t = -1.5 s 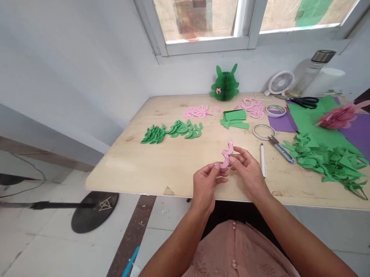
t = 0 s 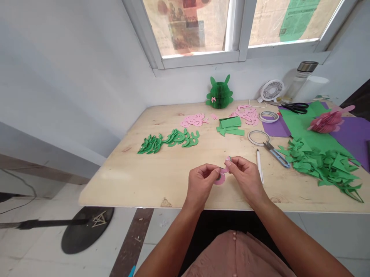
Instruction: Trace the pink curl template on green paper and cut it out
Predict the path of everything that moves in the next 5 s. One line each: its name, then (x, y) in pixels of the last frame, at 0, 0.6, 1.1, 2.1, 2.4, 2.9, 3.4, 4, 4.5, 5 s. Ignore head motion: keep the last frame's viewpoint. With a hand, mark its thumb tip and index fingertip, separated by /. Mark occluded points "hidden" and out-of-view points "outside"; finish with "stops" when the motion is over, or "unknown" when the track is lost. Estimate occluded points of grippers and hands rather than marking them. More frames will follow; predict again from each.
pink curl paper template: (223, 172) (222, 172) (221, 172) (220, 172) (221, 172) (220, 172) (205, 145) (202, 136) stops
left hand: (222, 169)/(222, 172) (223, 169)/(222, 171) (222, 169)/(221, 173) (213, 169)/(219, 172) (216, 179)/(217, 180) (215, 178)/(216, 180) (199, 151)/(200, 152) (199, 140)/(199, 141) (196, 146)/(195, 145) (206, 149)/(206, 153)
right hand: (226, 161)/(225, 166) (225, 162)/(223, 164) (224, 162)/(223, 164) (228, 159)/(227, 164) (228, 159)/(228, 164) (227, 159)/(226, 164) (225, 167)/(224, 162) (228, 174)/(224, 170) (229, 177)/(224, 173) (244, 181)/(235, 181)

